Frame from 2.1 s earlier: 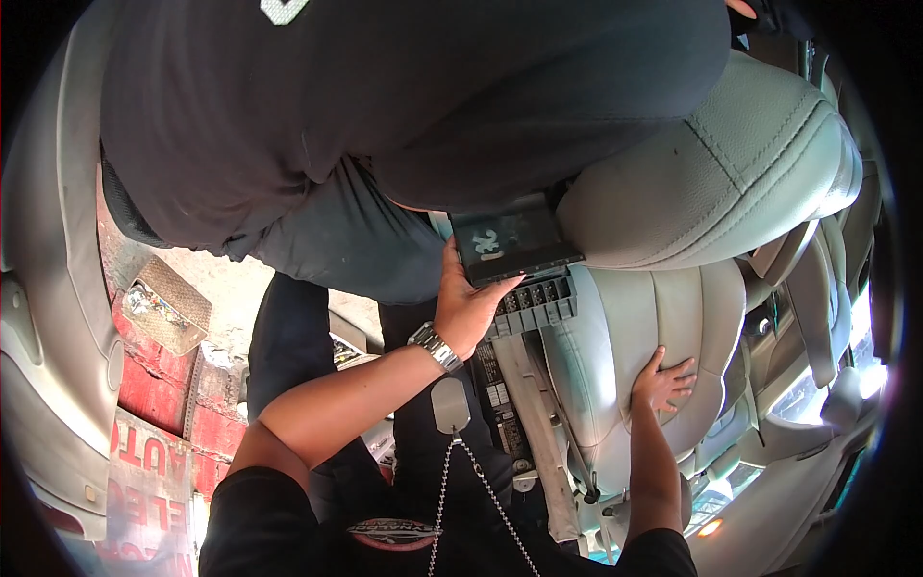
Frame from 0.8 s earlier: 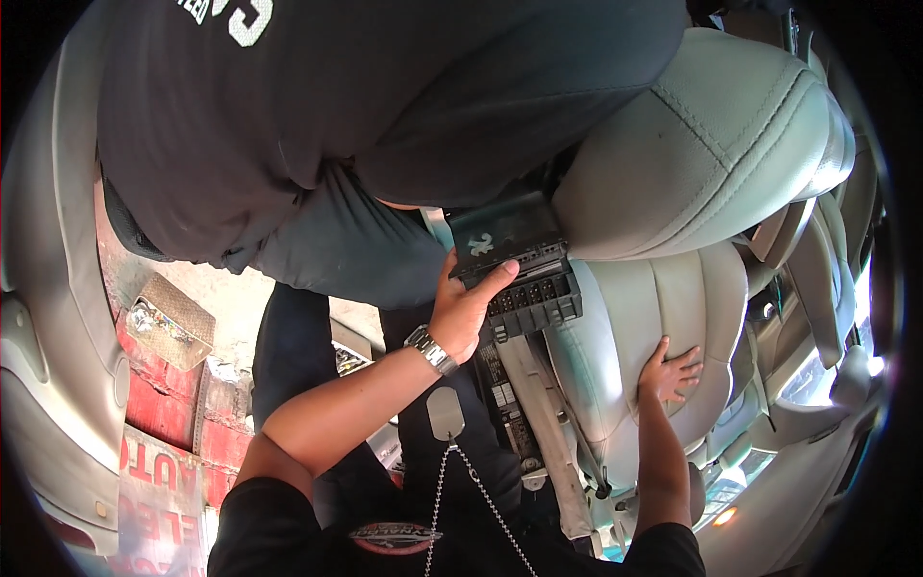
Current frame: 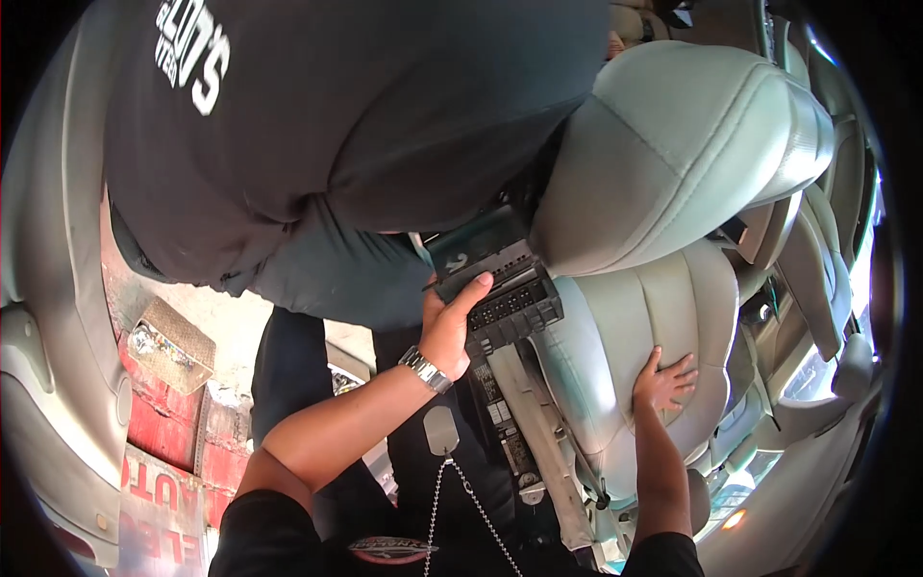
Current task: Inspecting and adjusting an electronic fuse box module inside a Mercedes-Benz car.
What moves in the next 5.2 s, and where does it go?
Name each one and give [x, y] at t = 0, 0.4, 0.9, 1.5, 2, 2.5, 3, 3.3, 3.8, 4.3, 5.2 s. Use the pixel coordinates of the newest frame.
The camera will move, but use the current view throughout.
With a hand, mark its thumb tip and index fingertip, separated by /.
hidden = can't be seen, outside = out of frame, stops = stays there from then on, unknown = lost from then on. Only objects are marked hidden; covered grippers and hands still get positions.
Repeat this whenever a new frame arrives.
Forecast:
black fuse box module: [493, 280] [492, 272] [492, 271] [472, 293] [520, 374] [664, 308] [612, 291] [599, 275] [583, 272] [615, 279] [657, 259]
left hand: [489, 280]/[485, 270] [485, 278]/[472, 263] [489, 282]/[465, 261] [471, 307]/[444, 275] [504, 409]/[480, 318] [648, 331]/[627, 224] [631, 303]/[564, 243] [605, 294]/[551, 236] [567, 306]/[557, 238] [599, 329]/[618, 281] [646, 280]/[671, 249]

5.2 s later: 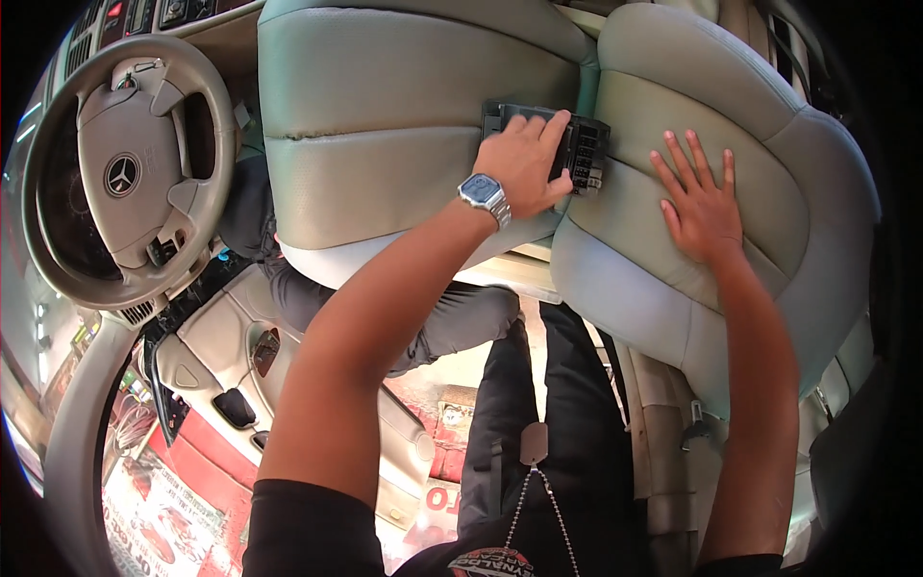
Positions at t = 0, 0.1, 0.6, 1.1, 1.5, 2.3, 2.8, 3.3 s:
black fuse box module: [548, 147] [552, 144] [545, 159] [489, 179] [459, 177] [461, 160] stops
left hand: [563, 172]/[556, 114] [559, 168]/[553, 112] [531, 173]/[525, 104] [465, 197]/[449, 125] [441, 192]/[437, 112] [445, 172]/[435, 108] unknown

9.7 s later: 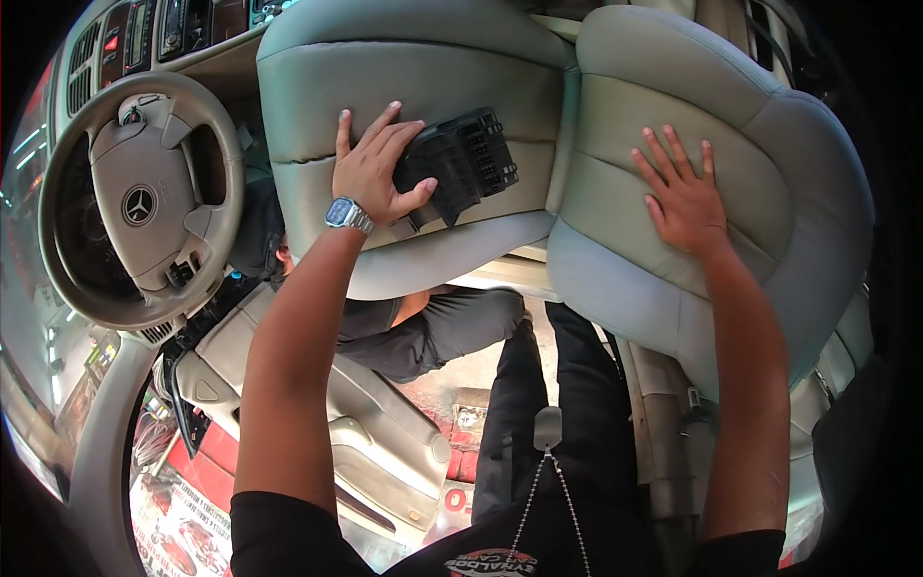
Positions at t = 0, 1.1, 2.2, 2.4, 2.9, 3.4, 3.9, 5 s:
black fuse box module: [451, 167] [453, 170] [509, 473] [476, 472] [393, 445] [417, 457] [411, 455] [414, 445]
wood-trimmed seat switch panel: hidden hidden [281, 362] [281, 362] [281, 362] [283, 342] [311, 357] [315, 375]
left hand: [433, 179]/[419, 126] [437, 178]/[421, 124] [514, 493]/[495, 443] [481, 485]/[454, 451] [399, 455]/[369, 436] [414, 466]/[399, 444] [400, 466]/[395, 442] [407, 439]/[392, 421]
right hand: [655, 197]/[639, 153] [655, 197]/[639, 152] [693, 159]/[675, 126] [668, 200]/[655, 170] [435, 512]/[426, 494] [277, 347]/[282, 321] [297, 353]/[303, 351] [303, 369]/[308, 374]

